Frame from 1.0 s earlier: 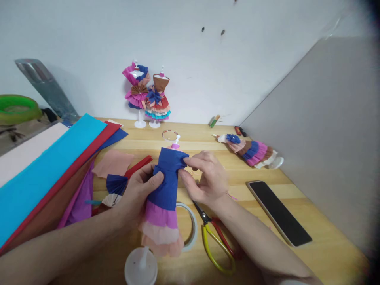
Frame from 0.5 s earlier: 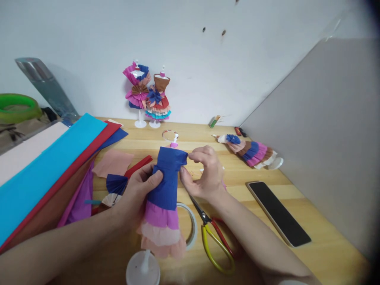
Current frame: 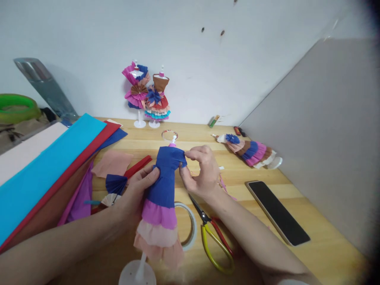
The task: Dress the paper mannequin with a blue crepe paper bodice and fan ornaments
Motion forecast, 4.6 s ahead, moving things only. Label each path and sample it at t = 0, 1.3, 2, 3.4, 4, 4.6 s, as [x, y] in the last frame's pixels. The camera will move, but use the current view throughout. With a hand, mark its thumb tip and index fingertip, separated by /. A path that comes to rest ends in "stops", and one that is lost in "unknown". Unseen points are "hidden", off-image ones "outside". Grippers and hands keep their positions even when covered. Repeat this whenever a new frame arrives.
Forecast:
mannequin in blue, purple and pink paper dress: [160, 201] [162, 202] [160, 180] [166, 164] [166, 173] [163, 191]
left hand: [165, 167]/[167, 172] [167, 174]/[165, 170] [161, 175]/[155, 166] [164, 170]/[162, 155] [166, 159]/[163, 158] [154, 171]/[140, 178]
right hand: [184, 161]/[183, 158] [181, 173]/[173, 163] [159, 186]/[159, 174] [168, 163]/[167, 146] [170, 157]/[169, 155] [156, 171]/[166, 177]

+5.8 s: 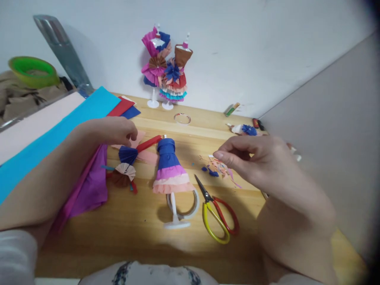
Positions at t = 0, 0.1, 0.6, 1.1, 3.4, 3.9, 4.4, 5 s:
white tape roll: [183, 201] [183, 201] [183, 201] [183, 201] [182, 205] [195, 204] [235, 202] [199, 149]
left hand: [128, 143]/[134, 143] [126, 144]/[131, 147] [121, 152]/[124, 151] unknown
right hand: [213, 151]/[221, 165] [210, 159]/[217, 171] [219, 162]/[223, 171] [222, 161]/[226, 166] [198, 216]/[193, 220] [197, 222]/[196, 226] [262, 221]/[256, 215] [204, 160]/[209, 168]

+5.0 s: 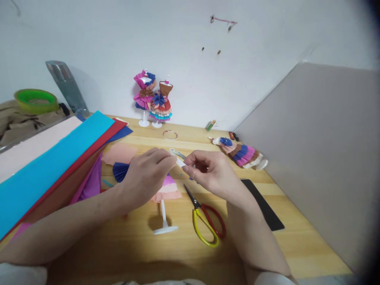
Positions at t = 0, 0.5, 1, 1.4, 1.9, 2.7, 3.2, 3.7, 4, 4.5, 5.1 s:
white tape roll: [180, 158] [176, 155] [165, 146] [163, 144] [167, 143] [165, 144] [167, 145] [165, 134] [166, 135] stops
scissors with yellow and red handles: [201, 214] [201, 214] [201, 214] [201, 214] [201, 214] [201, 214] [201, 214] [201, 214] [200, 212] [207, 195] [191, 172]
left hand: [169, 162]/[172, 167] [169, 157]/[165, 165] [154, 151]/[154, 156] [161, 148]/[159, 151] [162, 148]/[167, 144] [163, 147]/[162, 147] [162, 151]/[160, 152] [160, 141]/[157, 142] [162, 141]/[160, 143] [165, 145]/[164, 147] [169, 147]/[162, 149]
right hand: [184, 166]/[188, 172] [181, 163]/[185, 169] [169, 153]/[169, 156] [171, 148]/[168, 150] [173, 147]/[170, 148] [170, 147]/[167, 148] [169, 147]/[168, 144] [200, 182]/[191, 174] [206, 217]/[196, 200] [205, 203]/[199, 189] [194, 170]/[181, 173]

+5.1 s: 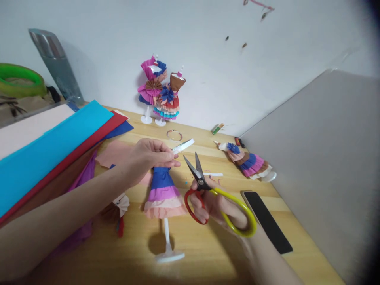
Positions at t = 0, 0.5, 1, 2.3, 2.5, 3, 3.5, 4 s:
white tape roll: [183, 146] [187, 151] [188, 152] [184, 145] [184, 152] [185, 168] [188, 158] [186, 162]
scissors with yellow and red handles: [209, 194] [204, 189] [202, 193] [208, 228] stops
small piece of white tape: hidden hidden [177, 156] hidden hidden hidden [169, 134] [169, 154]
right hand: [217, 194]/[193, 191] [213, 189]/[189, 186] [203, 188]/[191, 190] [214, 227]/[215, 228] [219, 181]/[207, 172] [198, 178]/[192, 183] [193, 164]/[188, 167] [178, 159]/[176, 151]

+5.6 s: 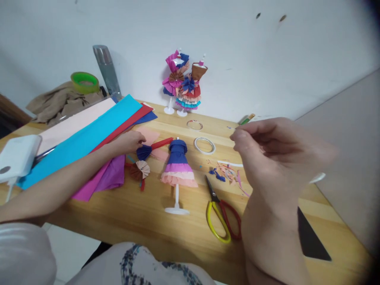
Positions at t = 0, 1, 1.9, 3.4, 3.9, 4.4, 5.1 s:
blue pleated paper fan: [144, 151] [152, 151] [184, 127] [175, 136] [167, 127] [162, 125] [162, 117]
small piece of white tape: [230, 128] [212, 133] hidden hidden hidden hidden hidden
left hand: [143, 145]/[146, 146] [150, 151]/[149, 154] [188, 143]/[191, 129] [180, 135]/[176, 144] [179, 132]/[172, 139] unknown
right hand: [238, 132]/[236, 140] [222, 136]/[217, 143] [209, 128]/[212, 131] [170, 153]/[159, 150] [164, 155]/[152, 134] [170, 154]/[153, 137] [155, 160]/[156, 158]

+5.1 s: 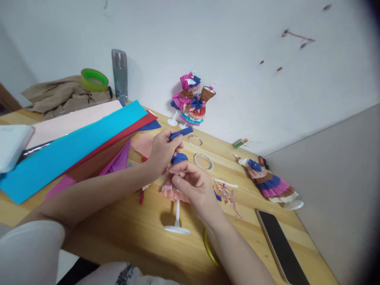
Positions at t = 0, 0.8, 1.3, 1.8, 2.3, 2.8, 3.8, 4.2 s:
blue pleated paper fan: [181, 133] [188, 134] [190, 138] [205, 151] [202, 149] stops
left hand: [182, 136]/[181, 139] [186, 138]/[186, 139] [189, 142]/[187, 145] [207, 165]/[208, 147] [204, 156]/[205, 151] [207, 158]/[210, 150] [201, 154]/[202, 150] [198, 152]/[201, 147]
right hand: [170, 175]/[169, 172] [160, 177]/[173, 174] [194, 166]/[198, 167] [213, 150]/[213, 149] [210, 154]/[208, 148] [211, 155]/[209, 154] [205, 156]/[211, 152] [205, 155]/[209, 149]

